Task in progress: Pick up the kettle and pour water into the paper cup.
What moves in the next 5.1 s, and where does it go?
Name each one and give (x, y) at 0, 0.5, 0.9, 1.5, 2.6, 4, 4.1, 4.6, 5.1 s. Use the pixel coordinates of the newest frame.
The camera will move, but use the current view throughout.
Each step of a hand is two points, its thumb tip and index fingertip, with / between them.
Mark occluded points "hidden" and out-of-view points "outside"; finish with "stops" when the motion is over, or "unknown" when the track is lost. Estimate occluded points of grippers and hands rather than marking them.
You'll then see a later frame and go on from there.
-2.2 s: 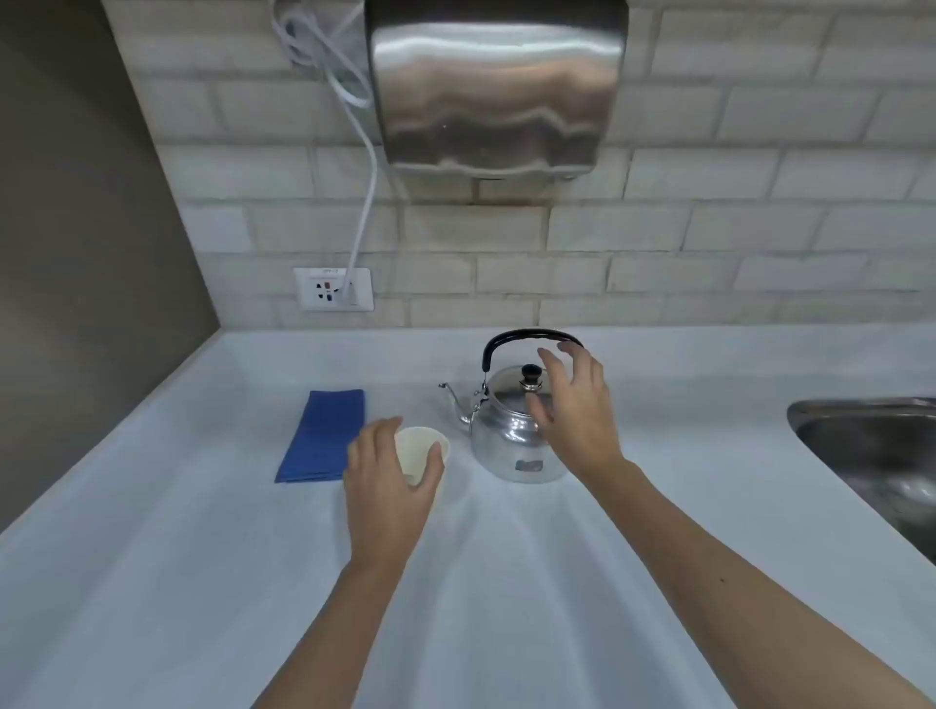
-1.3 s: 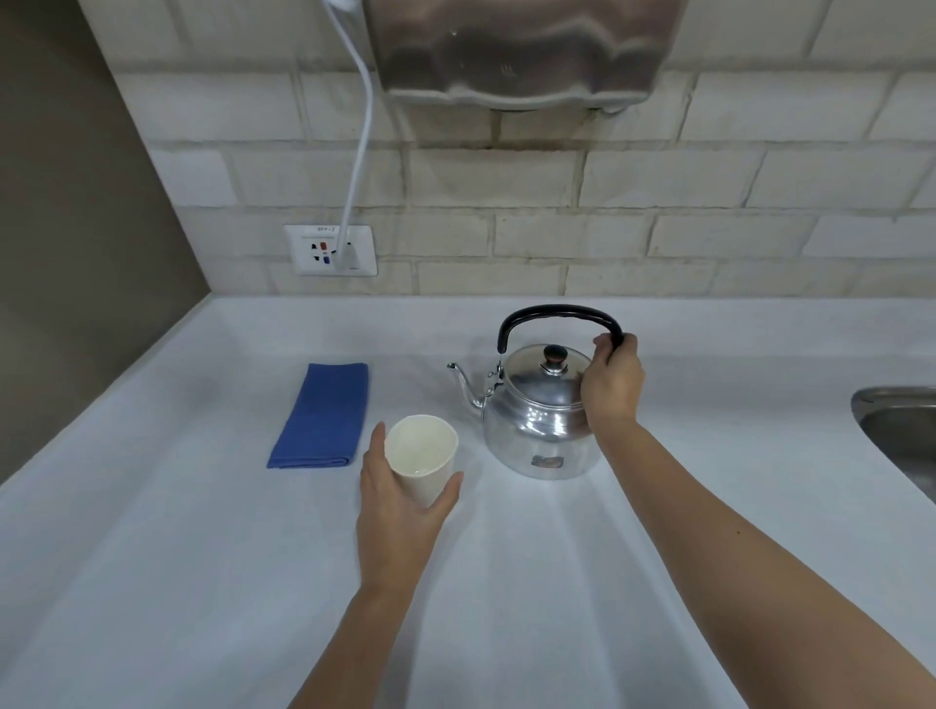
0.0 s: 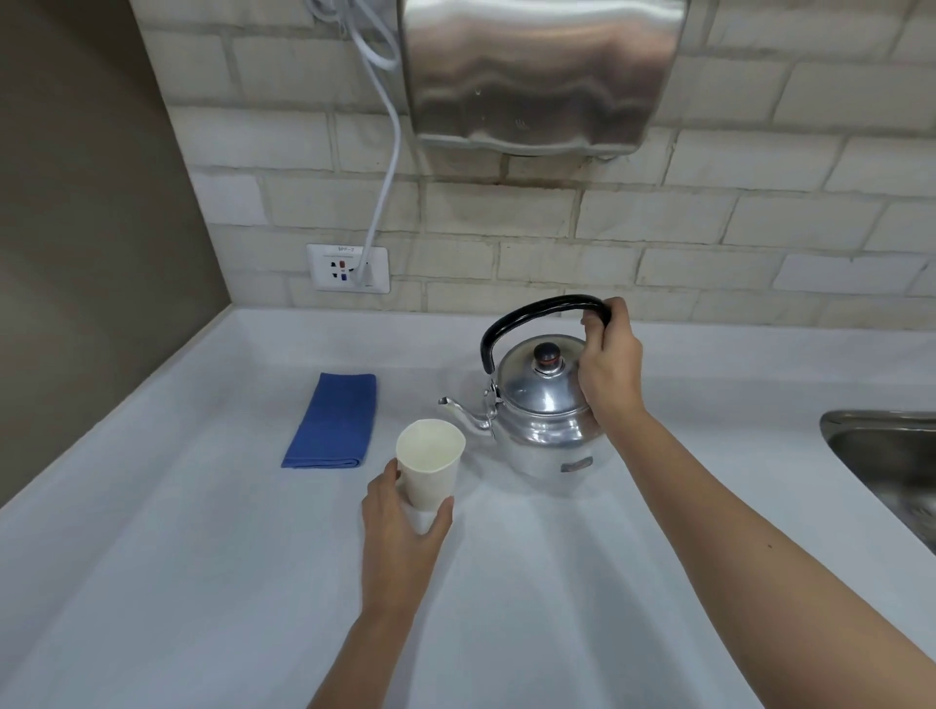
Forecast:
left hand: (450, 503)/(402, 459) (392, 540)/(369, 512) (408, 537)/(368, 502) stops
right hand: (595, 312)/(586, 321) (586, 314)/(575, 319) (580, 319)/(571, 324) (578, 308)/(574, 312) (579, 308)/(573, 312) (576, 301)/(572, 306) stops

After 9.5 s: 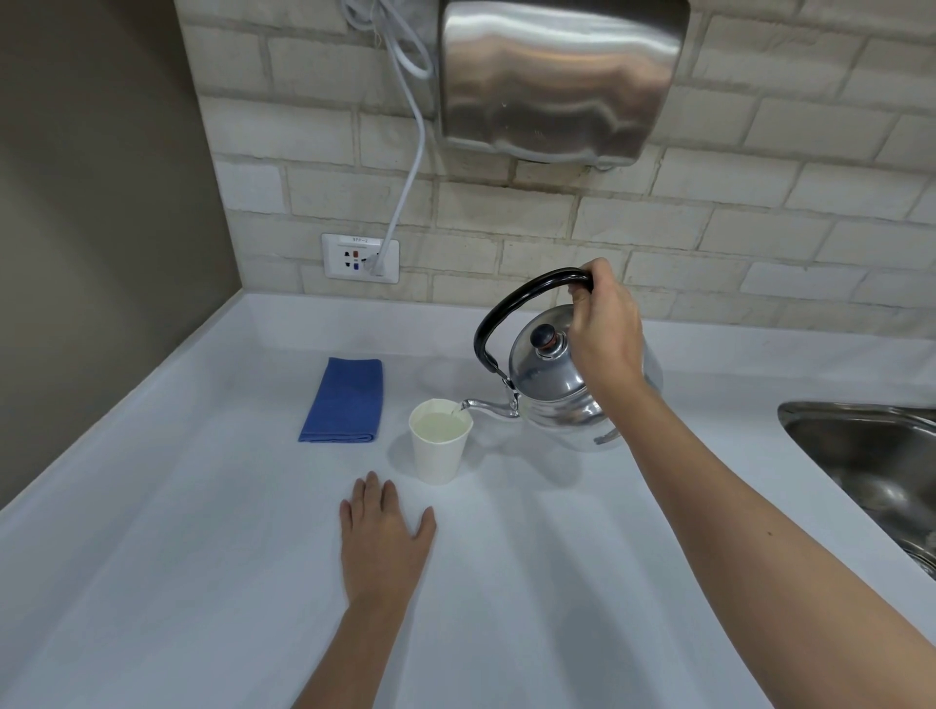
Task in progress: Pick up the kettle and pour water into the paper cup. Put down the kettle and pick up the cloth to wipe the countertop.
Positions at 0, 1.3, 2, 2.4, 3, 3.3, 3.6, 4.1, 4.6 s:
silver kettle with black handle: (572, 382) (565, 386) (562, 406) (553, 419) (535, 422) (533, 422) (532, 421) (539, 415) (539, 415)
left hand: (426, 502)/(385, 473) (425, 503)/(384, 473) (425, 503)/(382, 475) (426, 502)/(382, 477) (426, 501)/(382, 477) (425, 507)/(381, 484) (424, 507)/(380, 483) (410, 493)/(384, 477) (365, 396)/(353, 374)
right hand: (580, 279)/(576, 287) (585, 285)/(579, 293) (613, 316)/(601, 317) (614, 337)/(602, 343) (593, 350)/(585, 354) (590, 349)/(582, 356) (590, 355)/(586, 352) (555, 354)/(538, 328) (468, 374)/(450, 360)

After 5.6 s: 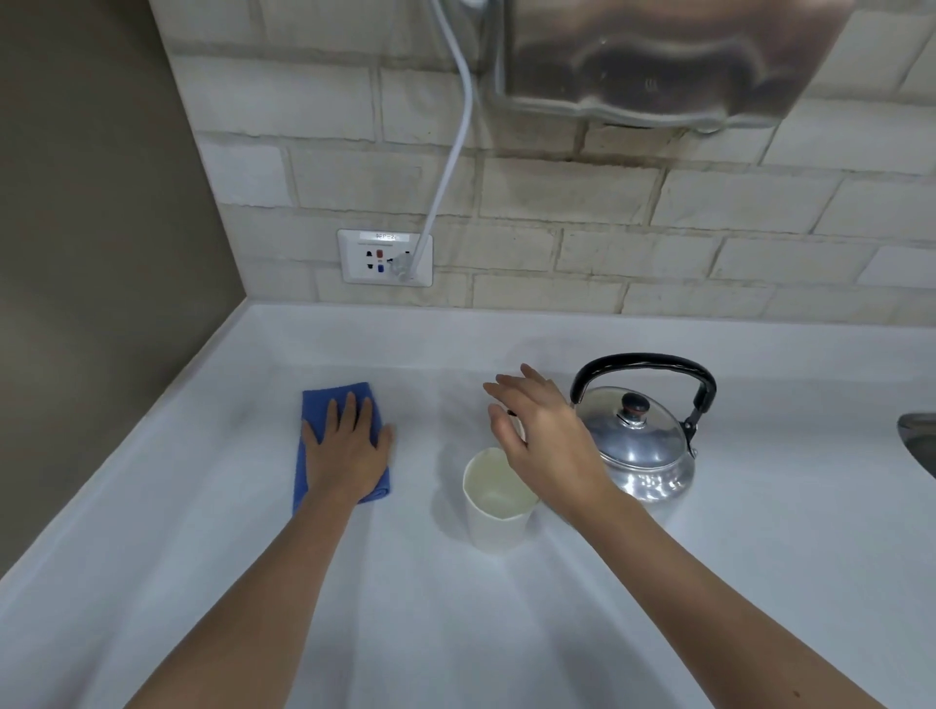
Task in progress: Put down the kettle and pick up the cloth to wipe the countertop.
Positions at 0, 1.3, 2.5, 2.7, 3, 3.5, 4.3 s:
folded blue cloth: (341, 446) (356, 590) (364, 549) (360, 605) (365, 593) (419, 664) (441, 679)
left hand: (381, 427)/(361, 396) (406, 566)/(372, 511) (412, 529)/(390, 480) (408, 578)/(377, 523) (415, 570)/(387, 515) (473, 635)/(435, 568) (344, 597)/(337, 542)
right hand: (496, 407)/(489, 387) (501, 431)/(491, 406) (552, 414)/(546, 386) (555, 416)/(549, 386) (553, 417)/(552, 386) (559, 423)/(554, 386) (376, 675)/(392, 588)

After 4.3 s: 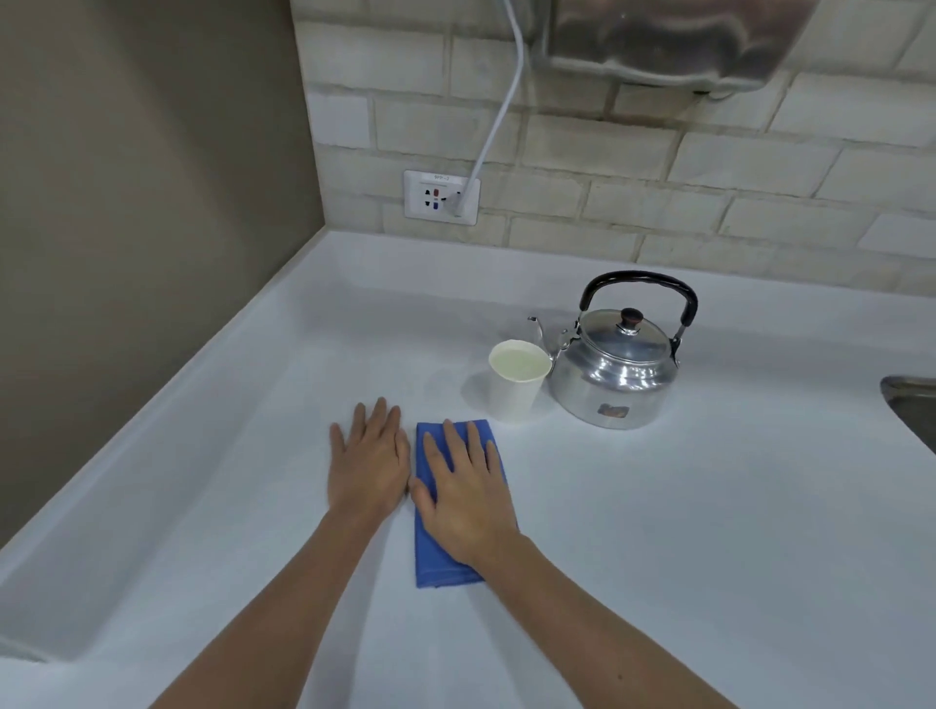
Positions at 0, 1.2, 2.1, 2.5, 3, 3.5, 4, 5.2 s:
folded blue cloth: (459, 500) (578, 485) (505, 519) (452, 494) (485, 497) (443, 471) (421, 419) (439, 375)
left hand: (395, 432)/(390, 400) (417, 438)/(417, 412) (384, 440)/(381, 414) (379, 442)/(376, 418) (378, 438)/(377, 417) (425, 428)/(419, 400) (435, 397)/(417, 367) (454, 357)/(446, 332)
right hand: (416, 475)/(430, 428) (548, 457)/(556, 420) (468, 491)/(481, 442) (425, 469)/(425, 426) (454, 464)/(467, 423) (485, 450)/(482, 423) (540, 461)/(545, 426) (535, 439)/(538, 414)

